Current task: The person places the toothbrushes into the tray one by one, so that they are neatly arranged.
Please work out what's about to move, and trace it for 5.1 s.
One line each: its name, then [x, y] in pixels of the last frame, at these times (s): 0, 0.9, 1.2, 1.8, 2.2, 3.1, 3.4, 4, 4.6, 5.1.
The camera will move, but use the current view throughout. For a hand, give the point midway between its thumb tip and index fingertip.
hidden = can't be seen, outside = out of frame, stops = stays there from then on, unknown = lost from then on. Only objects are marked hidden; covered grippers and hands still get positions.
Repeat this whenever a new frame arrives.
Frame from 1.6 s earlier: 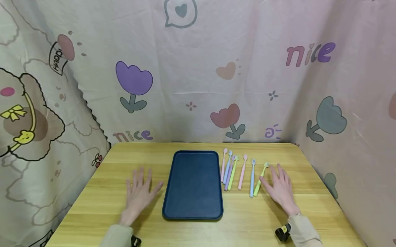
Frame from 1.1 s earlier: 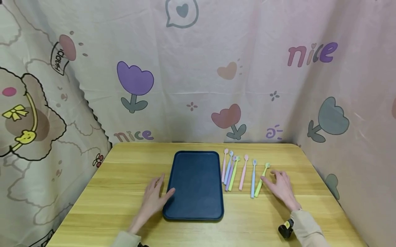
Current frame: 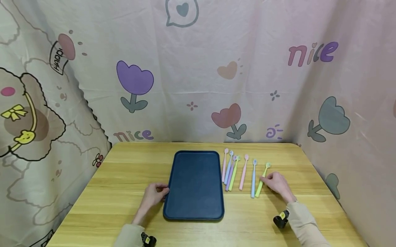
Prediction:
lime green toothbrush: [263, 180] [261, 178] [258, 175] [243, 173] [226, 174] [198, 178] [191, 178] [184, 180] [181, 181] [181, 181]
right hand: [262, 183] [258, 179] [255, 176] [240, 175] [221, 177] [192, 180] [185, 181] [178, 182] stops

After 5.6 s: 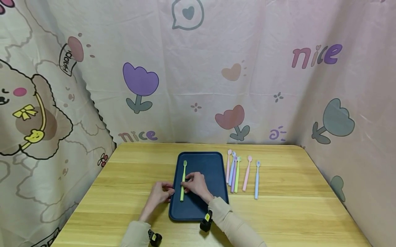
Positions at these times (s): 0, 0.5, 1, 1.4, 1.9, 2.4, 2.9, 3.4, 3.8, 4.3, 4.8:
right hand: [178, 183] [177, 183] [177, 183] [192, 181] [243, 180] [252, 182] [255, 182] stops

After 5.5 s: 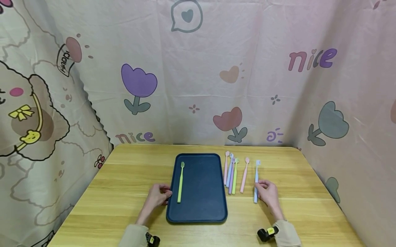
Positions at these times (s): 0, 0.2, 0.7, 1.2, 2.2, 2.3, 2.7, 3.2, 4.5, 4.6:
light blue toothbrush: [256, 181] [256, 181] [248, 177] [237, 174] [209, 178] [207, 178] [200, 179] [194, 180] [189, 182] [189, 182]
right hand: [254, 185] [253, 184] [245, 181] [233, 178] [204, 182] [202, 182] [195, 184] [189, 185] [183, 187] [183, 188]

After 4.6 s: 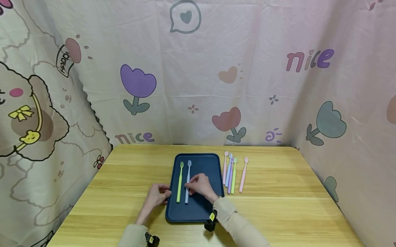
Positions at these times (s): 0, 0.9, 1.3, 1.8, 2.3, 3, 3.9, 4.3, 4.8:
right hand: [182, 187] [182, 186] [181, 187] [180, 186] [180, 186] [180, 185] [234, 176] [239, 178] [239, 179]

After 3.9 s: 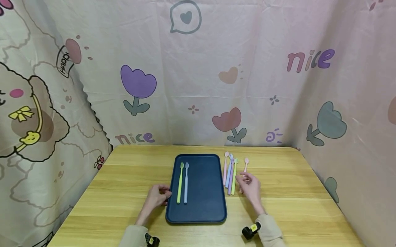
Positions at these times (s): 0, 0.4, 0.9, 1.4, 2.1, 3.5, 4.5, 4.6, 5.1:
pink toothbrush: [244, 174] [244, 176] [244, 175] [244, 176] [244, 176] [243, 173] [215, 178] [212, 178] [203, 181]
right hand: [234, 177] [240, 178] [240, 180] [240, 181] [240, 182] [239, 178] [210, 185] [207, 186] [198, 188]

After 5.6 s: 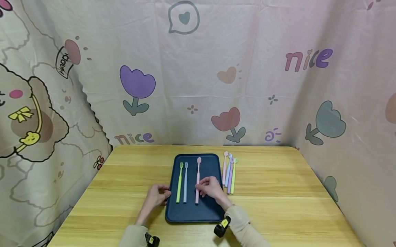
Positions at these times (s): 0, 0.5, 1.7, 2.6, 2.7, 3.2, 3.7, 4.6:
right hand: [193, 188] [190, 188] [187, 189] [186, 188] [186, 188] [185, 189] [185, 188] [229, 176]

